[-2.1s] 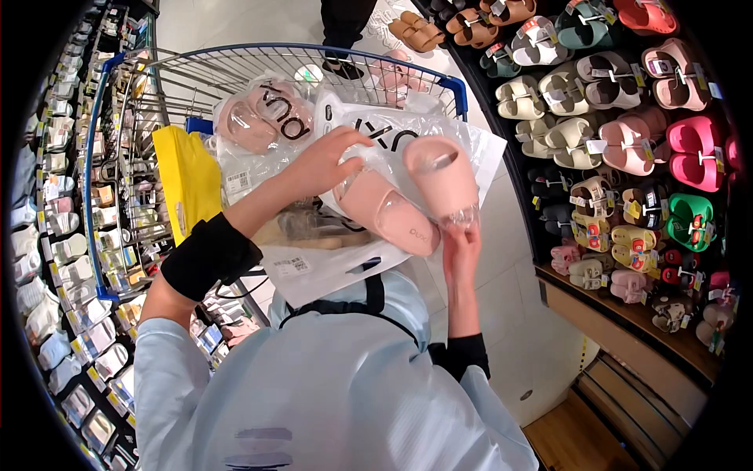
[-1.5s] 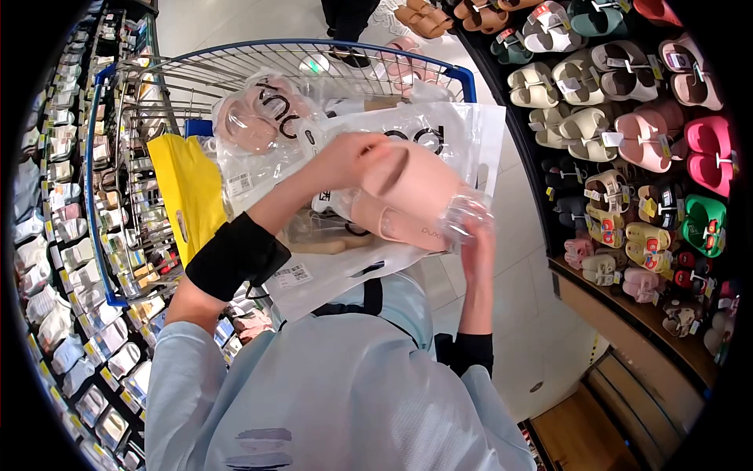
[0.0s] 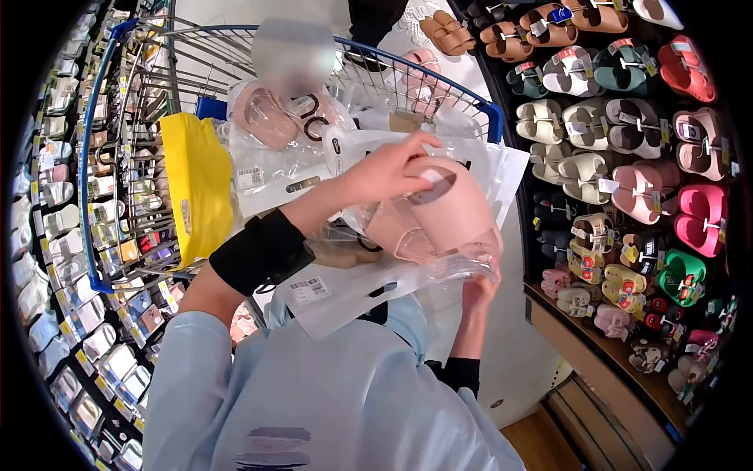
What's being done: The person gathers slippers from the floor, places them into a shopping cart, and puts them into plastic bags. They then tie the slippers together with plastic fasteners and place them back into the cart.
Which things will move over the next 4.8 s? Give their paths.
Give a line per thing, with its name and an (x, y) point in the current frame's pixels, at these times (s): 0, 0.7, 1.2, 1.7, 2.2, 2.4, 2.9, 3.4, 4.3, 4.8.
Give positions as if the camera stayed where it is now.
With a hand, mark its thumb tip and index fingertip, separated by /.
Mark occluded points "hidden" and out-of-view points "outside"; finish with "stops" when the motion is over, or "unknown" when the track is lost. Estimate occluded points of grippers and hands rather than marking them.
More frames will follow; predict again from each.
pink slide slipper: (454, 212) (478, 225) (459, 215) (484, 212) (462, 204) (453, 195) (408, 194) stops
white paper tags with plastic fastener: (432, 180) (432, 180) (396, 175) (340, 159) (345, 198) (350, 192) (321, 190) (312, 206) (335, 275) (349, 288)
clear plastic wrapper: (468, 263) (475, 274) (454, 260) (472, 259) (457, 263) (446, 251) (433, 245) (447, 243) stops
left hand: (425, 178)/(436, 141) (411, 210)/(409, 210) (408, 175)/(410, 177) (360, 161)/(362, 154) (350, 190)/(353, 185) (335, 184)/(341, 175) (316, 180)/(322, 166) (281, 186)/(286, 168) (314, 221)/(327, 199) (332, 228)/(329, 221)
right hand: (474, 274)/(478, 254) (509, 284)/(517, 262) (499, 273)/(510, 254) (505, 277)/(514, 258) (482, 274)/(487, 257) (472, 266)/(476, 250) (457, 255)/(453, 244) (483, 232)/(498, 221) (344, 238)/(338, 211) (353, 233)/(347, 220)

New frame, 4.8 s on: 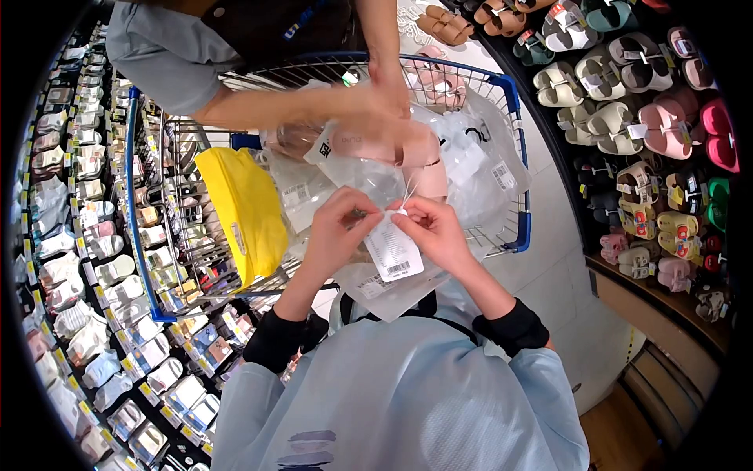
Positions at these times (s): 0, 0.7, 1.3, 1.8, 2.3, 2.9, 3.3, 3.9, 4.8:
white paper tags with plastic fastener: (393, 247) (415, 250) (460, 236) (486, 223) (480, 204) (464, 211) (456, 219) (455, 218) (434, 210)
left hand: (377, 216)/(373, 210) (388, 204)/(389, 206) (377, 206)/(379, 191) (375, 199)/(378, 183) (370, 197)/(373, 186) (373, 228)/(382, 220) (428, 182)/(431, 167) (415, 171)/(411, 168) (414, 172)/(407, 168)
right hand: (398, 216)/(389, 206) (417, 214)/(414, 210) (467, 200)/(467, 200) (492, 187)/(491, 188) (488, 171)/(487, 169) (468, 174)/(470, 171) (451, 179)/(451, 177) (452, 179)/(451, 176) (448, 191)/(443, 176)

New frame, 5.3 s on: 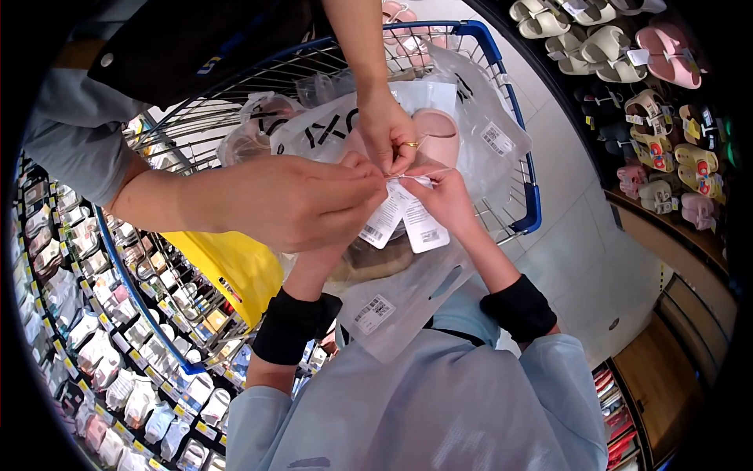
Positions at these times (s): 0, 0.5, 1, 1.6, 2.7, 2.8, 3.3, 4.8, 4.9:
white paper tags with plastic fastener: (406, 219) (409, 181) (412, 152) (399, 160) (399, 180) (397, 184) (456, 189) (446, 174) (445, 177)
left hand: (385, 184)/(376, 182) (391, 184)/(388, 181) (389, 149)/(398, 126) (405, 178)/(405, 169) (390, 172)/(390, 165) (391, 174)/(391, 167) (408, 235)/(409, 229) (406, 141)/(411, 115) (415, 146)/(422, 119)
right hand: (404, 180)/(404, 174) (431, 183)/(436, 180) (453, 160)/(447, 147) (424, 176)/(420, 166) (393, 167)/(384, 174) (395, 169)/(387, 175) (416, 230)/(418, 205) (431, 153)/(428, 159) (431, 151)/(427, 157)

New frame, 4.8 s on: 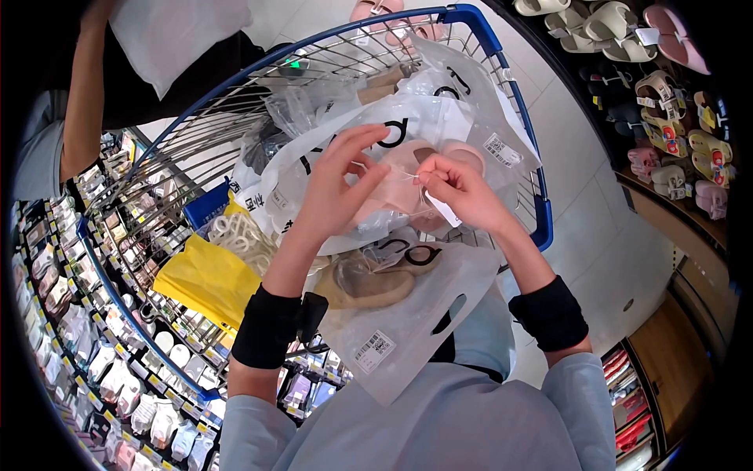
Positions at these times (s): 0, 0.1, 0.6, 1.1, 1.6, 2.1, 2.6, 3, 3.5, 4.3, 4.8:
left hand: (389, 173)/(393, 139) (402, 179)/(408, 143) (403, 174)/(403, 167) (390, 165)/(391, 154) (413, 172)/(417, 168) (423, 178)/(423, 171) (414, 176)/(415, 173) (418, 172)/(414, 169) (420, 178)/(419, 177) (424, 185)/(425, 176) (422, 179)/(418, 175)
right hand: (423, 179)/(419, 186) (423, 177)/(419, 184) (436, 165)/(420, 161) (421, 180)/(416, 176) (430, 168)/(419, 171) (432, 171)/(423, 175) (426, 175)/(422, 175) (431, 173)/(424, 176) (431, 175)/(423, 176) (431, 180)/(426, 182) (433, 179)/(434, 172)

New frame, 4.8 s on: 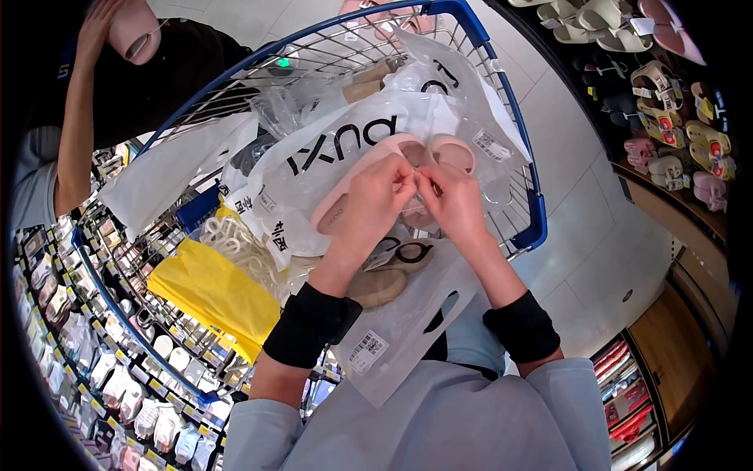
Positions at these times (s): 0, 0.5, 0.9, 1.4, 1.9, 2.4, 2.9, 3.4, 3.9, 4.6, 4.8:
white paper tags with plastic fastener: (418, 199) (424, 198) (432, 200) (431, 200) (432, 200) (426, 200) (423, 201) (433, 200) (436, 203) (434, 206) (439, 209)
left hand: (409, 176)/(405, 172) (412, 179)/(407, 180) (417, 182)/(416, 181) (419, 175)/(421, 171) (414, 180)/(420, 170) (407, 180)/(404, 176) (404, 187)/(403, 188) (416, 184)/(414, 186) (409, 185)/(410, 189) (416, 193)/(415, 179) (407, 184)/(408, 177)
right hand: (420, 176)/(422, 169) (421, 177)/(422, 176) (431, 173)/(426, 173) (432, 174)/(426, 174) (430, 173)/(425, 174) (421, 178)/(419, 180) (416, 187)/(415, 184) (425, 179)/(424, 180) (430, 181)/(427, 182) (422, 184)/(418, 186) (421, 186)/(417, 186)

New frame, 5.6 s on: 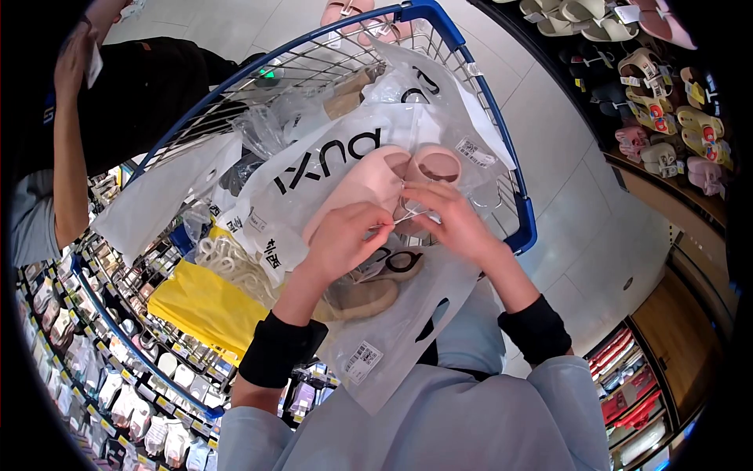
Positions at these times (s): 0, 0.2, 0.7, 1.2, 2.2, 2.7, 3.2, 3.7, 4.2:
pink slide slipper: (434, 172) (434, 172) (434, 172) (432, 186) (237, 466) (232, 423) (185, 422) (200, 371) (166, 354)
pink slide slipper: (364, 188) (364, 188) (364, 188) (361, 204) hidden (163, 336) (125, 348) (137, 342) (113, 359)
white paper tags with plastic fastener: (418, 212) (421, 208) (420, 201) (430, 211) outside (312, 443) (226, 453) hidden hidden
left hand: (387, 225)/(384, 219) (384, 228)/(380, 222) (337, 241)/(333, 237) (336, 232)/(335, 217) unknown
right hand: (418, 209)/(410, 193) (423, 209)/(412, 183) (393, 236)/(402, 229) (405, 182)/(399, 158) unknown

